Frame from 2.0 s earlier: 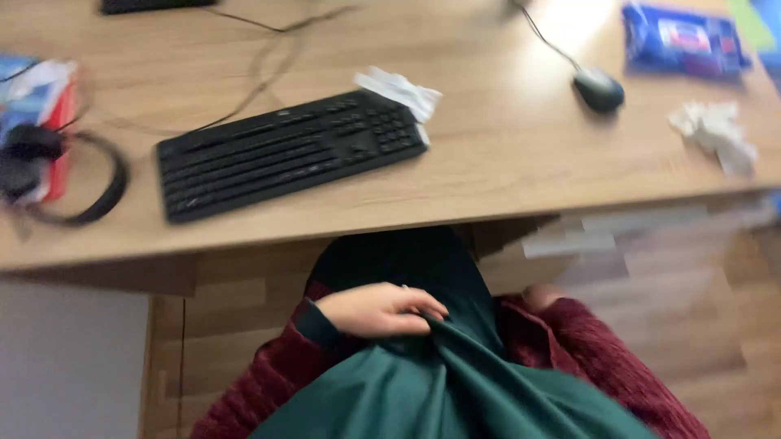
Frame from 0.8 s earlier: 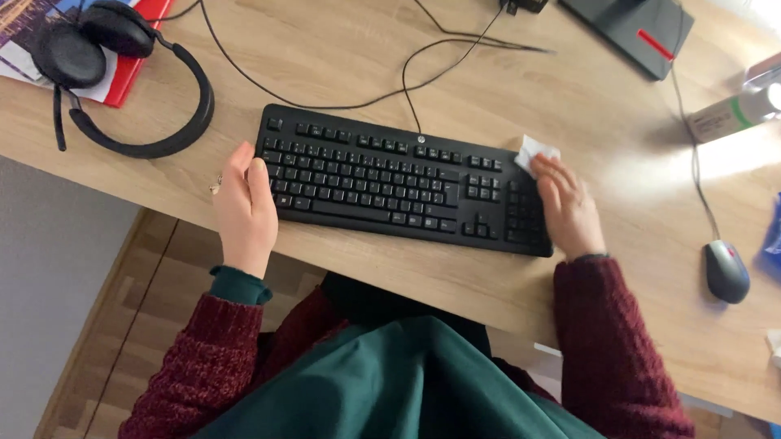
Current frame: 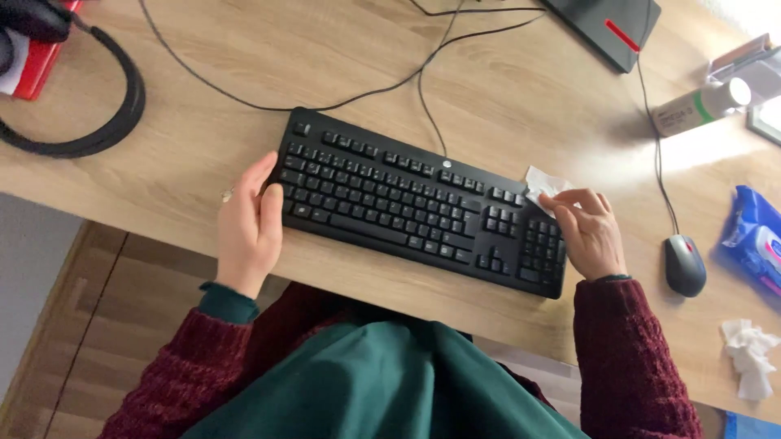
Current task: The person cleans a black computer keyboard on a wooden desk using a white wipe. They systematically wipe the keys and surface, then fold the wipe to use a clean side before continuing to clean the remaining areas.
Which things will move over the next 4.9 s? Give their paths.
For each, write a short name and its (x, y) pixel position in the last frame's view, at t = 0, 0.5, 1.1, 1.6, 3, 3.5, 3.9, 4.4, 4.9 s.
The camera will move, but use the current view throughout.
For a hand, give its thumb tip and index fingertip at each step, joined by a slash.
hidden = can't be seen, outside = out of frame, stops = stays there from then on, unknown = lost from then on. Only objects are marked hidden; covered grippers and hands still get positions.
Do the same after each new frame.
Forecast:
white wipe: (545, 189) (443, 148) (329, 106) (288, 82) (572, 183) (557, 211) (466, 187) (353, 143) (255, 107)
black computer keyboard: (419, 202) (406, 197) (404, 187) (424, 202) (432, 204) (429, 199) (428, 193) (429, 191) (435, 193)
left hand: (276, 187)/(271, 155) (284, 185)/(281, 156) (288, 184)/(276, 151) (285, 185)/(282, 156) (271, 177)/(281, 158) (277, 178)/(281, 156) (276, 178)/(279, 152) (276, 173)/(278, 144) (269, 170)/(270, 146)
right hand: (558, 206)/(542, 197) (461, 168)/(447, 166) (354, 126)/(350, 130) (274, 116)/(282, 125) (539, 195)/(527, 189) (542, 226)/(530, 219) (472, 201)/(461, 192) (379, 168)/(366, 158) (289, 140)/(277, 132)

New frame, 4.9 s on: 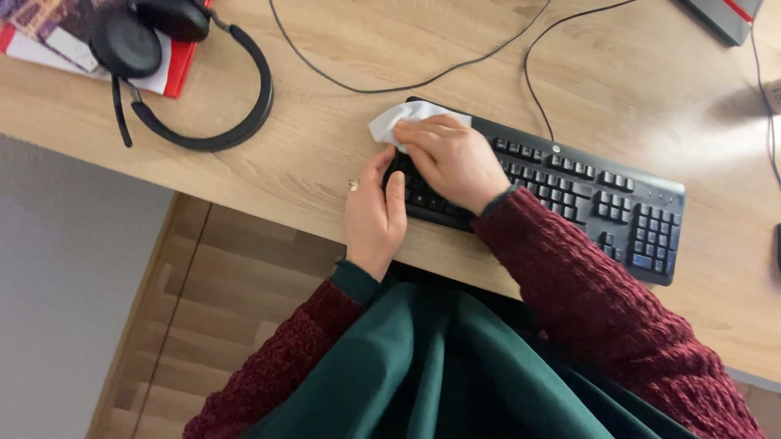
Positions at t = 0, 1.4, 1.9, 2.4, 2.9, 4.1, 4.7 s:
white wipe: (409, 118) (645, 200) (695, 224) (680, 290) (627, 267) (365, 183) (393, 95)
left hand: (396, 175)/(390, 151) (379, 171)/(389, 155) (405, 181)/(394, 160) (404, 188)/(398, 164) (379, 187)/(378, 158) (321, 161)/(339, 145) (324, 166)/(341, 149)
right hand: (409, 144)/(396, 137) (643, 212)/(633, 212) (683, 250)/(679, 236) (668, 320)/(663, 301) (601, 296)/(599, 281) (372, 191)/(377, 193) (402, 91)/(405, 91)

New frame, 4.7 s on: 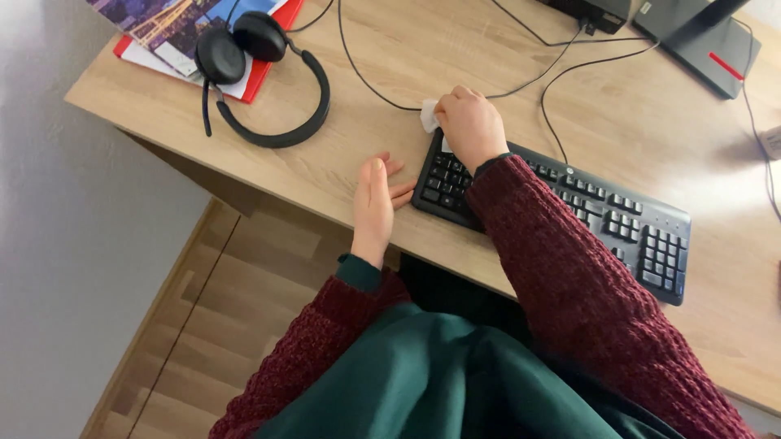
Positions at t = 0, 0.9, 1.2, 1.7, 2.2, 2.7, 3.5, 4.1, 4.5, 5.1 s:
white wipe: (431, 117) (457, 114) (477, 127) (469, 139) (517, 159) (561, 175) (546, 164) (543, 169) (616, 195) (592, 185)
right hand: (440, 114)/(442, 114) (446, 133)/(454, 121) (429, 152)/(455, 128) (451, 170)/(456, 154) (477, 184)/(500, 170) (533, 198)/(547, 186) (470, 185)/(522, 142) (498, 203)/(530, 169) (575, 219)/(605, 197) (517, 198)/(564, 171)

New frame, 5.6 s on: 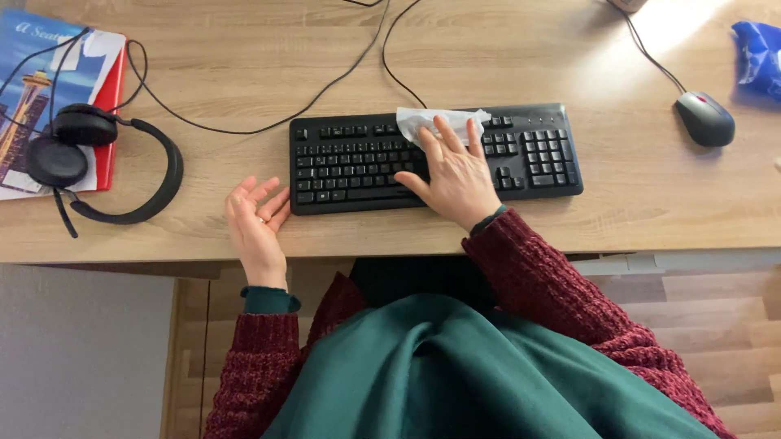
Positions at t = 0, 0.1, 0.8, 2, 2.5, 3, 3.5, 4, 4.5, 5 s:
white wipe: (437, 124) (440, 127) (484, 123) (536, 122) (521, 119) (533, 140) (519, 143) (498, 144) (497, 145) (503, 168)
right hand: (394, 176)/(422, 131) (405, 174)/(427, 134) (442, 155)/(474, 127) (539, 121)/(543, 120) (508, 137)/(515, 124) (494, 197)/(525, 158) (482, 188)/(504, 158) (444, 198)/(481, 145) (438, 215)/(481, 156) (453, 240)/(488, 179)

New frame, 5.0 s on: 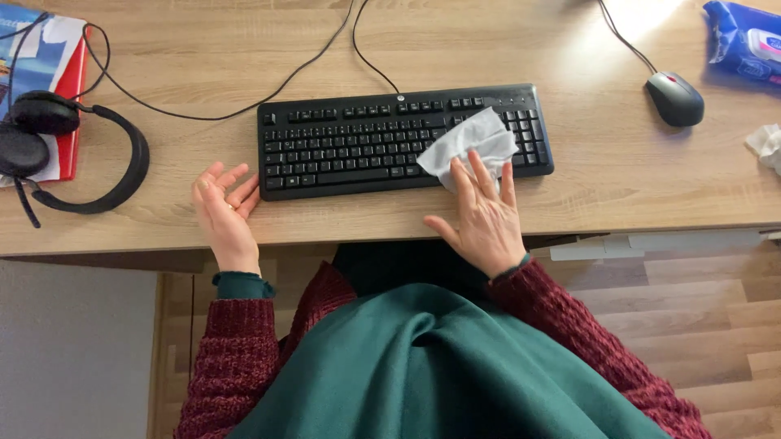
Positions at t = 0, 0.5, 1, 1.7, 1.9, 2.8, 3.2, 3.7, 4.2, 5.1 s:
white wipe: (469, 149) (475, 143) (488, 132) (502, 134) (507, 149) (472, 226) (510, 183) (502, 162) (503, 169) (495, 145)
left hand: (198, 185)/(218, 167) (199, 184)/(218, 166) (199, 183)/(219, 166) (197, 183)/(219, 166) (198, 184)/(218, 166) (454, 196)/(450, 195) (442, 156)/(431, 140) (413, 198)/(410, 190) (408, 209)/(404, 199) (469, 115)/(468, 120)
right hand: (421, 221)/(455, 160) (449, 202)/(468, 156) (456, 184)/(481, 143) (460, 183)/(492, 140) (481, 190)/(497, 160) (502, 192)/(499, 175) (545, 168)/(555, 146) (469, 178)/(489, 144) (482, 177)/(494, 147) (487, 175)/(511, 138)

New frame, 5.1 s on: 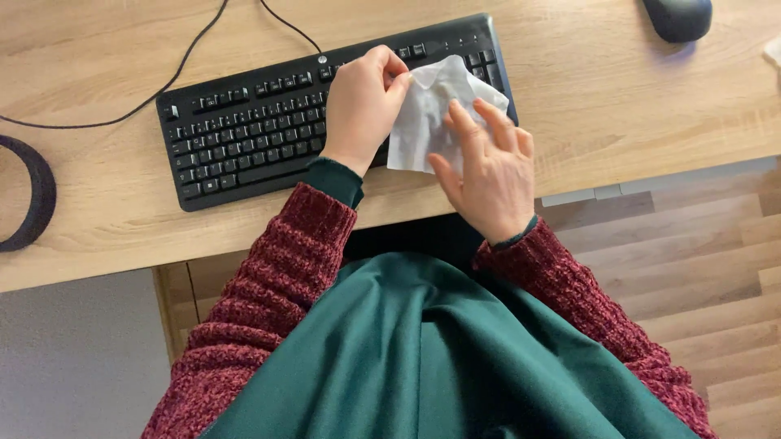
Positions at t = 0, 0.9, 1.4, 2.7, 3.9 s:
white wipe: (439, 113) (422, 110) (431, 108) (408, 122) (393, 148)
left hand: (405, 77)/(405, 84) (223, 197)/(224, 188) (170, 190)/(148, 170) (174, 190)/(154, 170) (115, 221)/(134, 193)
right hand: (432, 154)/(454, 106) (414, 167)/(436, 119) (415, 168)/(445, 116) (379, 203)/(406, 145) (411, 218)/(397, 160)

